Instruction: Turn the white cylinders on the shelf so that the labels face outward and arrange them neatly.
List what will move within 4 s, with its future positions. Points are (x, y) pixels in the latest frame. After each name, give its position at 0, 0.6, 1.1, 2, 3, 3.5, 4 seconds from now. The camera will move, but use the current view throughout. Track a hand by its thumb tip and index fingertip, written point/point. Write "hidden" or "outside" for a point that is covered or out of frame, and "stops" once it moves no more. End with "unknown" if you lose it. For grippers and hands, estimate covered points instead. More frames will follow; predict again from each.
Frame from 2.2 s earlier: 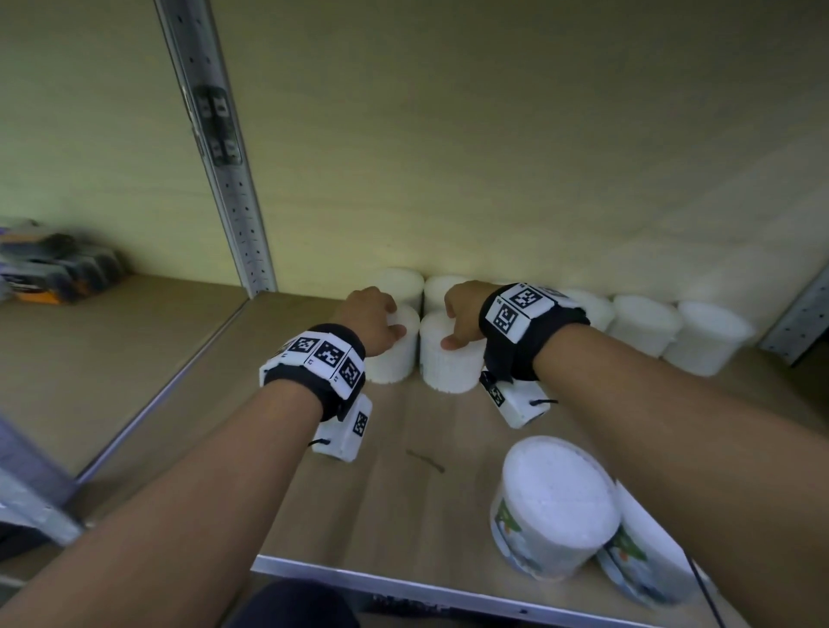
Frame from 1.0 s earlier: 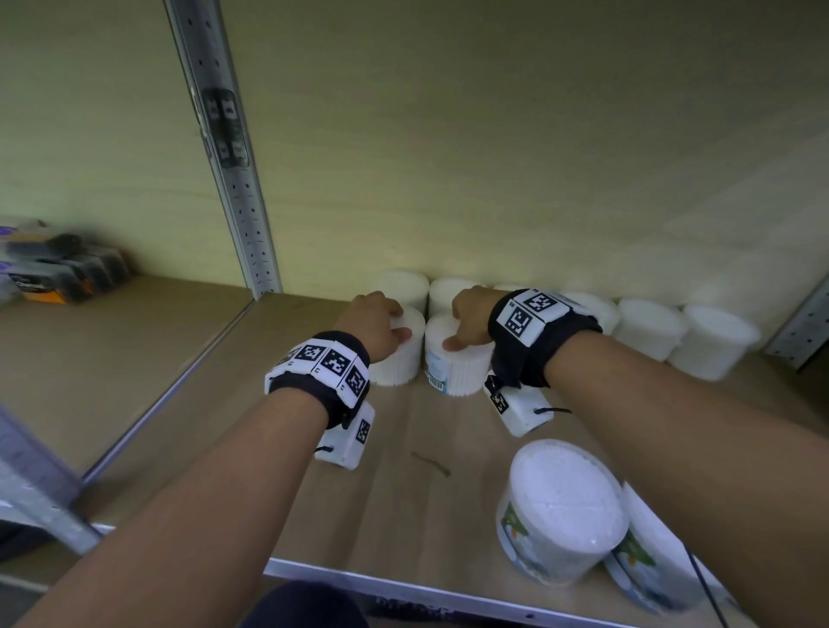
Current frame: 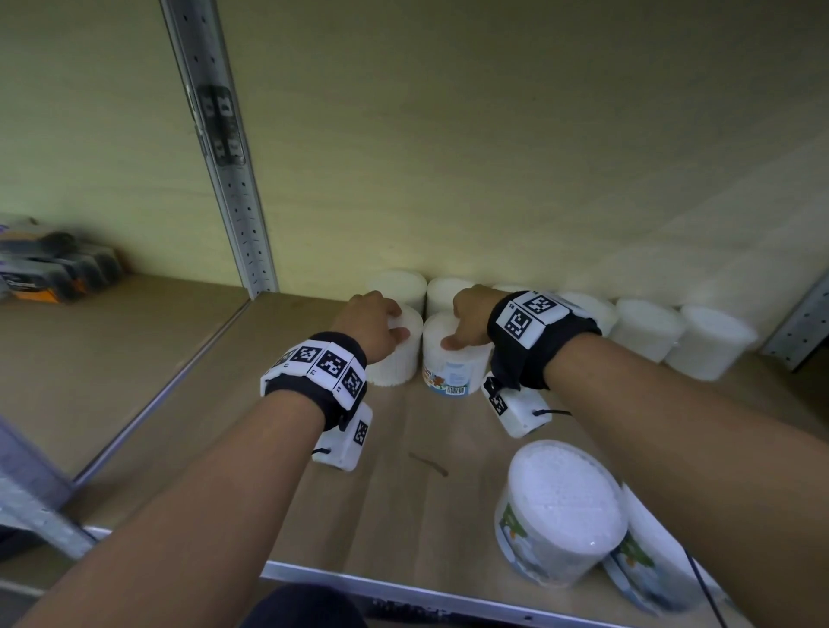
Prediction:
left hand: (406, 328)/(396, 308) (406, 328)/(396, 309) (407, 327)/(397, 308) (377, 330)/(410, 313) (394, 335)/(406, 311) (413, 327)/(392, 309) (387, 331)/(407, 310)
right hand: (439, 340)/(463, 322) (451, 338)/(443, 308) (439, 342)/(455, 310) (444, 344)/(460, 308) unknown

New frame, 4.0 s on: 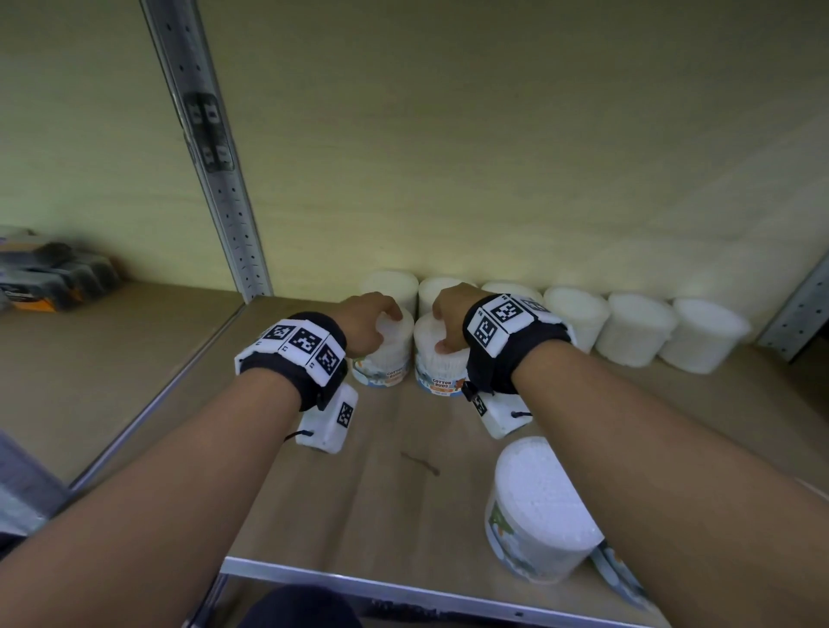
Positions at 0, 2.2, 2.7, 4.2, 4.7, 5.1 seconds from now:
white cylinder with label: (383, 352) (334, 432) (331, 489) hidden hidden hidden
white cylinder with label: (440, 357) (410, 439) (424, 503) (444, 503) hidden hidden
left hand: (377, 332)/(397, 311) (336, 412)/(357, 377) (343, 466)/(360, 423) (630, 319)/(615, 290) (674, 310)/(649, 287) (666, 315)/(641, 298)
right hand: (433, 349)/(444, 316) (390, 432)/(406, 401) (410, 505)/(418, 446) (692, 325)/(692, 313) (709, 311)/(722, 304) (703, 318)/(720, 307)

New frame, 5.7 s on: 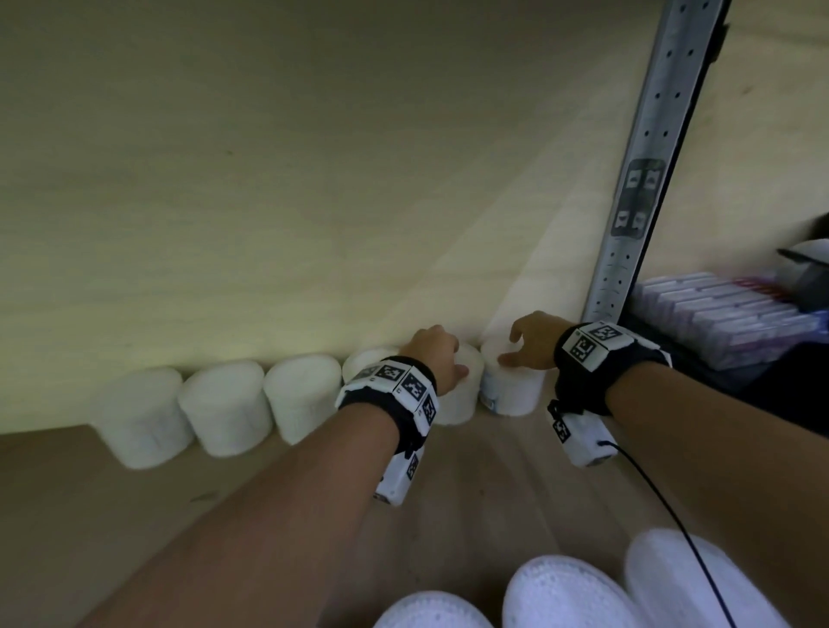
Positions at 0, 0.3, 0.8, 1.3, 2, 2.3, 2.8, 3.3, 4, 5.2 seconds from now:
left hand: (466, 364)/(448, 348) (467, 364)/(450, 348) (466, 364)/(450, 349) (466, 364)/(452, 346) (466, 365)/(453, 346) (467, 366)/(454, 345) (436, 363)/(470, 350) (471, 361)/(444, 347) (464, 351)/(451, 339) (474, 366)/(453, 345)
right hand: (495, 353)/(514, 334) (501, 360)/(510, 335) (498, 355)/(514, 334) (526, 363)/(503, 340) (503, 364)/(505, 336) (520, 363)/(500, 340) stops

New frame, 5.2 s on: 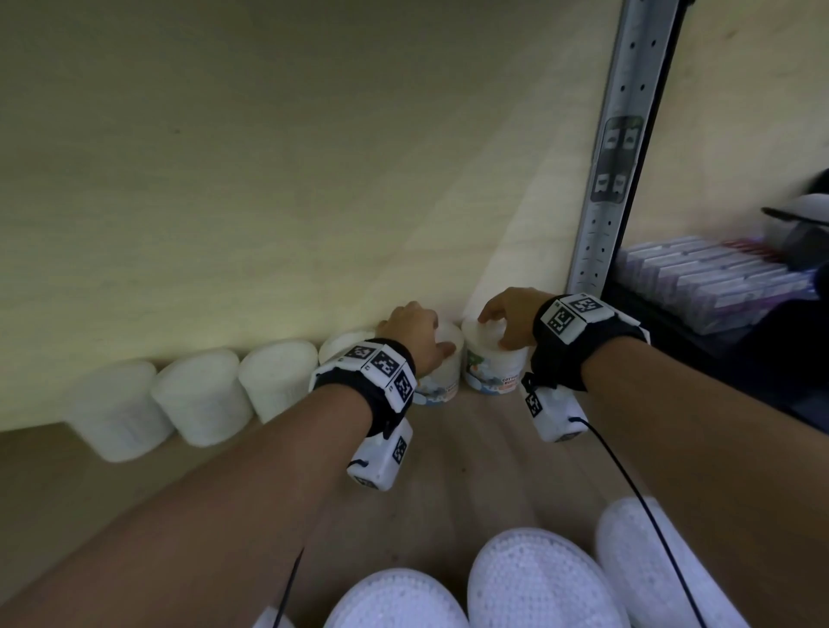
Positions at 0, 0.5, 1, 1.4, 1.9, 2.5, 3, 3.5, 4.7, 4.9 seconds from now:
white cylinder with label: (278, 375) (278, 375) (278, 375) (278, 375) (278, 375) (278, 375) (278, 375) (276, 393) stops
white cylinder with label: (342, 346) (342, 346) (342, 346) (342, 346) (342, 346) (342, 346) (342, 346) (342, 378) stops
white cylinder with label: (438, 368) (432, 367) (439, 399) (467, 468) (488, 494) (480, 497) stops
white cylinder with label: (492, 359) (494, 359) (510, 391) (553, 455) (583, 475) (581, 477) (581, 477) hidden hidden hidden
left hand: (452, 344)/(432, 323) (437, 350)/(445, 326) (456, 379)/(462, 349) (498, 457)/(495, 408) (522, 511)/(523, 449) (462, 439)/(461, 400) (318, 367)/(319, 343) (295, 367)/(289, 341) stops
right hand: (502, 340)/(484, 315) (502, 340)/(484, 315) (514, 374)/(501, 344) (563, 447)/(547, 398) (589, 494)/(563, 427) (544, 435)/(543, 403) (402, 356)/(412, 341) (340, 361)/(361, 332) (337, 353)/(357, 330) (331, 363)/(358, 329)

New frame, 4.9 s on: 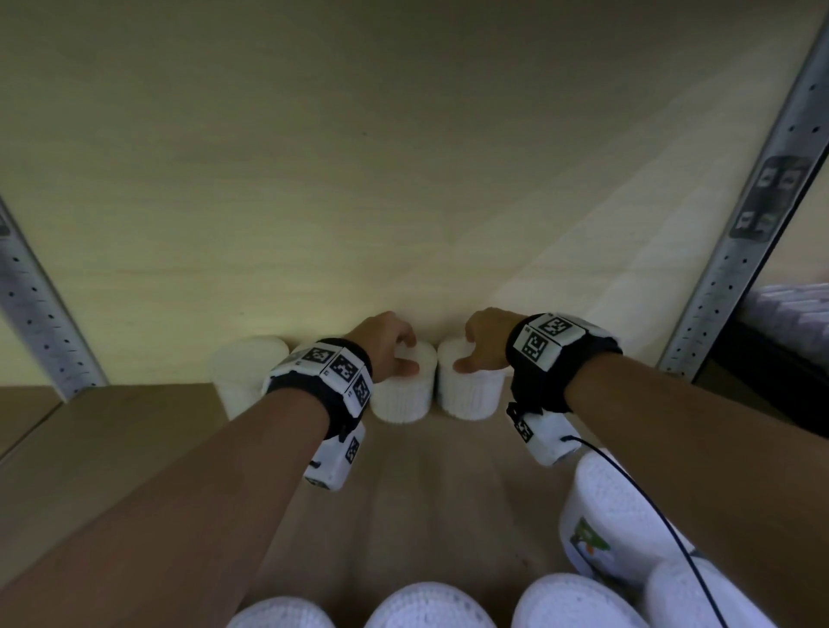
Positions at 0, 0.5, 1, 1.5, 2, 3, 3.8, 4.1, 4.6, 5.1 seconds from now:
left hand: (418, 365)/(412, 341) (417, 366)/(410, 341) (417, 364)/(411, 341) (415, 366)/(411, 343) (415, 367)/(411, 342) (416, 366)/(412, 342) (393, 356)/(426, 341) (429, 360)/(407, 339) (398, 363)/(424, 347) (426, 360)/(404, 338)
right hand: (451, 364)/(470, 334) (470, 369)/(459, 336) (455, 366)/(477, 337) (477, 368)/(459, 330) stops

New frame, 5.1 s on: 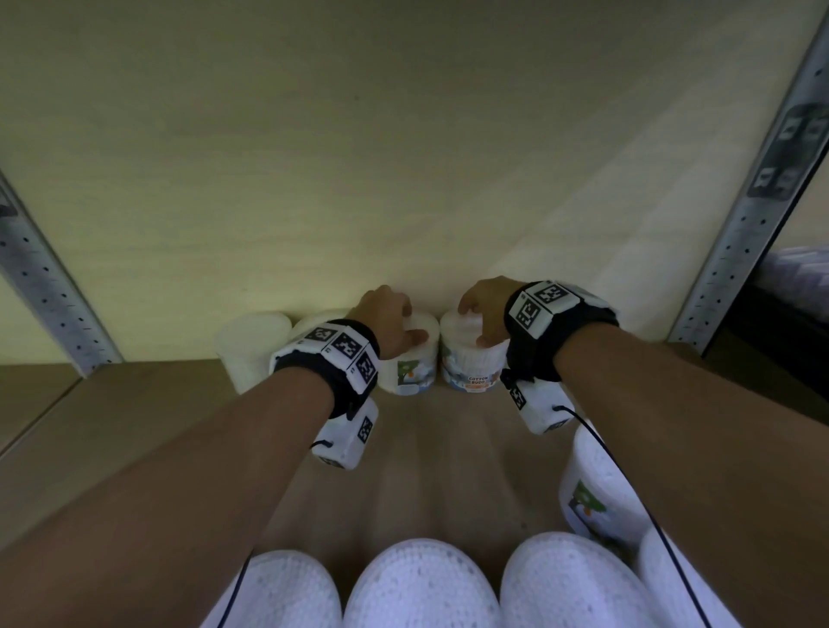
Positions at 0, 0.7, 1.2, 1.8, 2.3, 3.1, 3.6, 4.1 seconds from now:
white cylinder with label: (251, 348) (251, 348) (251, 348) (251, 348) (251, 348) (251, 348) (251, 348) (252, 365)
white cylinder with label: (407, 357) (408, 357) (406, 357) (407, 359) (409, 418) (433, 496) (406, 497) (406, 497)
white cylinder with label: (471, 354) (471, 355) (471, 354) (472, 358) (479, 413) (499, 470) (511, 499) (511, 499)
left hand: (427, 332)/(406, 311) (429, 329)/(413, 309) (423, 335)/(419, 315) (423, 340)/(422, 320) (433, 400)/(426, 371) (442, 512)/(439, 454) (378, 433)/(380, 382) (256, 354)/(256, 324)
right hand: (476, 340)/(462, 304) (474, 345)/(460, 306) (474, 344)/(462, 307) (471, 358)/(461, 314) (487, 379)/(487, 360) (514, 512)/(491, 425) (475, 432)/(470, 394) (351, 342)/(358, 322)

